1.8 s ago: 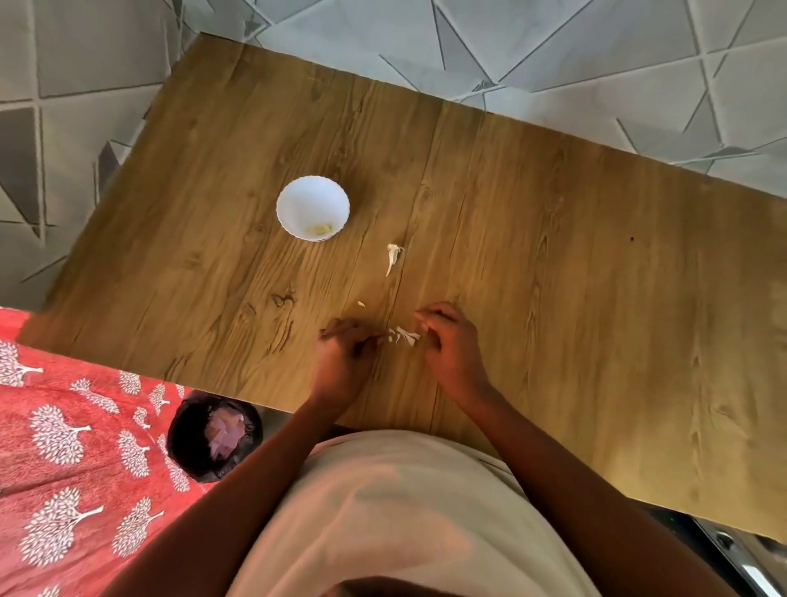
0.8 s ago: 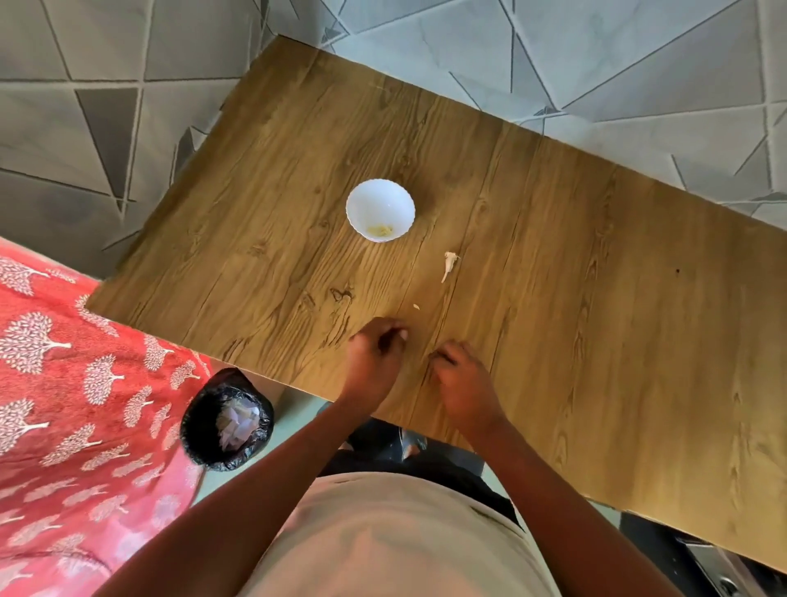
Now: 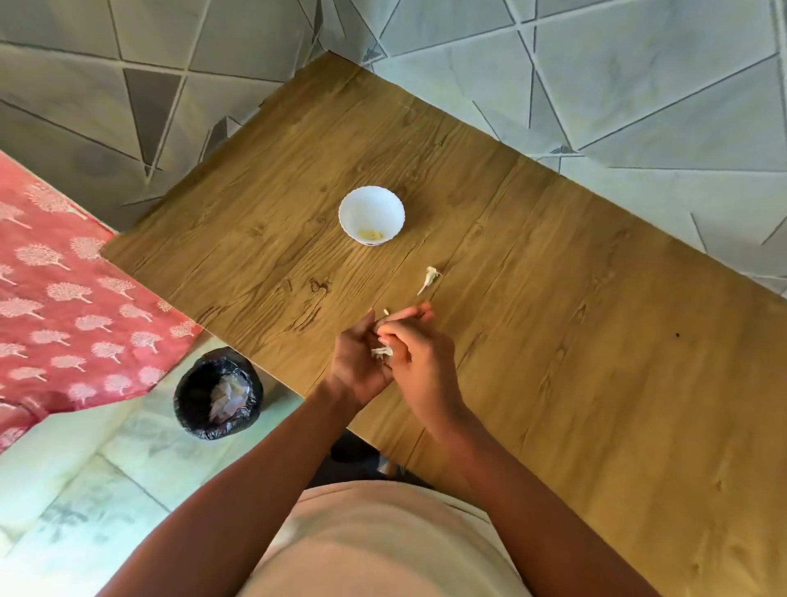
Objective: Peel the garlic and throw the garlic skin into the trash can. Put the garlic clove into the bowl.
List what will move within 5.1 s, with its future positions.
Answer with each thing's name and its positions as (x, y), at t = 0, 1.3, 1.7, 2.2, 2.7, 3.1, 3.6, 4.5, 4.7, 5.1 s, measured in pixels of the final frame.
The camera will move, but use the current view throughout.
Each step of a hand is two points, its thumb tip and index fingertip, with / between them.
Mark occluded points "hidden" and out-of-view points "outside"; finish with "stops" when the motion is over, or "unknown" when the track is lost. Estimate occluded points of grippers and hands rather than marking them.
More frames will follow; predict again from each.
papery garlic skin scraps: (382, 352) (272, 372) (146, 401) (134, 408) hidden hidden hidden hidden hidden hidden
left hand: (379, 312)/(425, 315) (278, 337)/(320, 336) (146, 359)/(176, 346) (127, 388)/(148, 373) (187, 398)/(209, 388) (177, 391)/(205, 381) (174, 389)/(188, 384) (164, 380)/(169, 372) (255, 361)/(258, 356) (367, 328)/(388, 313)
right hand: (392, 334)/(386, 325) (273, 363)/(269, 359) (168, 380)/(155, 375) (152, 380)/(143, 379) (202, 398)/(197, 396) (194, 396)/(193, 393) (198, 384)/(204, 386) (207, 383)/(200, 374) (294, 375)/(285, 364) (413, 340)/(411, 325)

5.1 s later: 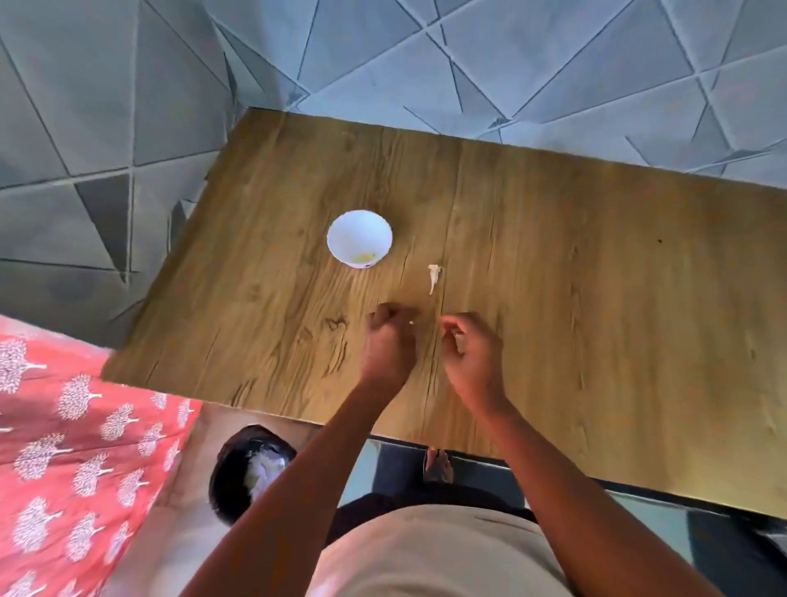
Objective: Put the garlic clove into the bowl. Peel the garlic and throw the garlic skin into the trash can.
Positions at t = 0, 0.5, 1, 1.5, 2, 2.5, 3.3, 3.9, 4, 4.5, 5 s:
left hand: (400, 341)/(414, 320) (398, 336)/(411, 321) (352, 247)/(357, 234) (420, 272)/(423, 260) (433, 274)/(434, 261) (435, 279)/(432, 266) (438, 279)/(430, 266) (425, 273)/(425, 262) (420, 277)/(425, 268) (412, 282)/(417, 278) (414, 288)/(420, 281)
right hand: (449, 334)/(443, 321) (454, 322)/(451, 307) (451, 322)/(449, 306) (456, 302)/(452, 287) (457, 280)/(453, 270) (446, 275)/(444, 268) (437, 279)/(441, 274) (439, 269)/(441, 271) (434, 271)/(437, 271) (433, 292)/(432, 279) (435, 295)/(427, 285)

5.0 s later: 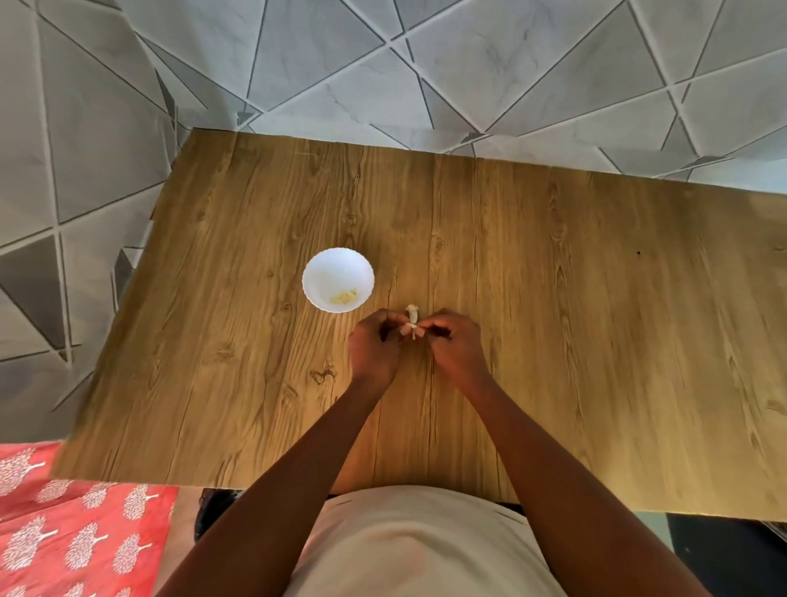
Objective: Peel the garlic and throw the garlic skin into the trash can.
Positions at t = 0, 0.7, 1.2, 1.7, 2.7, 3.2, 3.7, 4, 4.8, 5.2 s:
small garlic clove: hidden (428, 338) (434, 357) (428, 372) (424, 374) (422, 374) (425, 375) (423, 375) (426, 368) (429, 375)
left hand: (402, 331)/(407, 323) (420, 331)/(418, 326) (428, 358)/(426, 342) (406, 373)/(409, 356) (396, 386)/(398, 372) (411, 375)/(419, 375) (415, 372)/(425, 378) (412, 372)/(424, 379) (419, 369)/(425, 372) (421, 374)/(428, 379)
right hand: (424, 334)/(415, 325) (430, 320)/(425, 314) (443, 359)/(439, 351) (432, 369)/(428, 368) (422, 382)/(418, 379) (427, 372)/(424, 375) (436, 372)/(432, 374) (437, 373)/(430, 375) (444, 368)/(433, 369) (447, 375)/(437, 371)

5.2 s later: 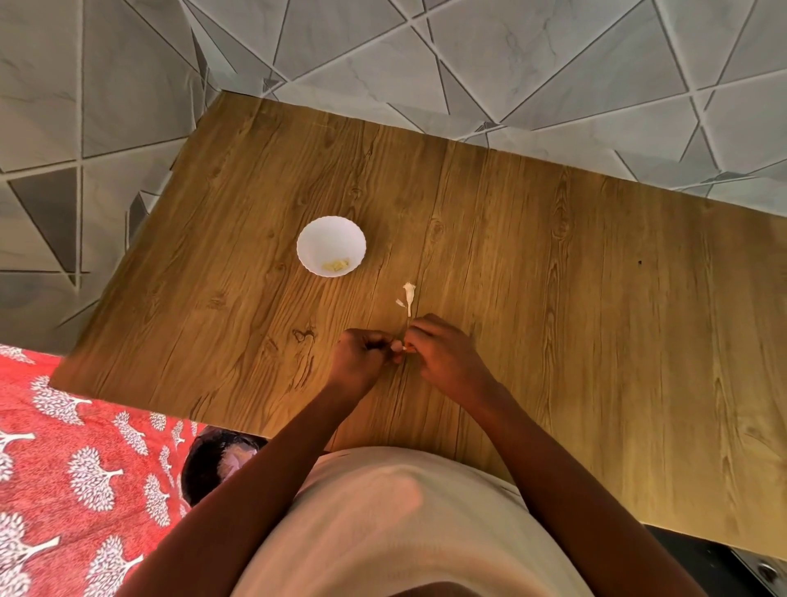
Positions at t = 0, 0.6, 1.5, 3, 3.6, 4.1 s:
right hand: (421, 351)/(411, 344) (416, 367)/(410, 365) (424, 353)/(415, 347) (418, 337)/(408, 334) (407, 341)/(404, 338) (410, 350)/(410, 345)

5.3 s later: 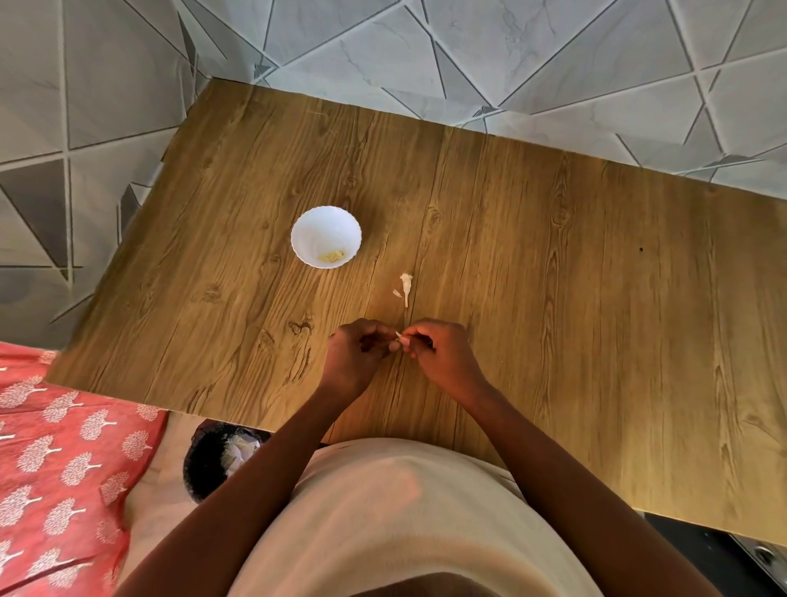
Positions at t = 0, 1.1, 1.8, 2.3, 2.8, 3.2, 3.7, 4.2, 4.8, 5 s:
small garlic clove: (400, 335) (337, 334) stops
thin garlic skin scraps: hidden hidden hidden hidden (355, 361) (357, 363) (347, 364) (320, 384) (272, 423) (257, 448)
left hand: (392, 346)/(394, 335) (319, 375)/(329, 351) (352, 387)/(363, 360) (351, 387)/(361, 362) (344, 326)/(384, 328) (355, 319)/(403, 319) (340, 322)/(382, 320) (312, 344)/(352, 336) (265, 383)/(301, 372) (245, 408)/(279, 397)
right hand: (407, 340)/(400, 337) (346, 332)/(341, 329) (400, 359)/(396, 334) (401, 376)/(395, 353) (362, 349)/(348, 343) (366, 349)/(359, 346) (412, 332)/(412, 326) (399, 359)/(390, 347) (328, 419)/(317, 412) (279, 436)/(270, 434)

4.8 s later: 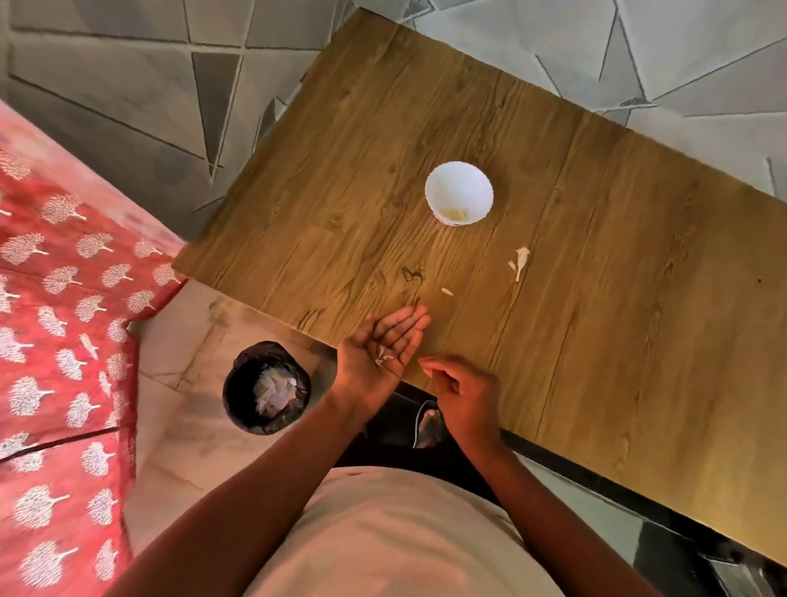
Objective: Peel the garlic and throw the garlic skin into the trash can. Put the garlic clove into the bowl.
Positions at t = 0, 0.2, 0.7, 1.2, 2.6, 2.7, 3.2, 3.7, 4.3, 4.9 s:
thin garlic skin scraps: (382, 357) (368, 377) (300, 412) (272, 407) hidden hidden hidden hidden hidden hidden
left hand: (380, 319)/(421, 317) (359, 338)/(398, 334) (278, 387)/(304, 366) (251, 404)/(264, 387) (242, 388)/(253, 377) (234, 393)/(246, 378) (233, 394)/(242, 387) (232, 404)/(239, 394) (403, 367)/(411, 363) (441, 294)/(440, 289)
right hand: (433, 367)/(426, 358) (398, 370)/(392, 365) (304, 402)/(294, 403) (262, 398)/(255, 399) (240, 374)/(233, 373) (237, 393)/(228, 389) (252, 385)/(257, 391) (245, 387)/(241, 382) (465, 360)/(461, 347) (501, 335)/(497, 316)

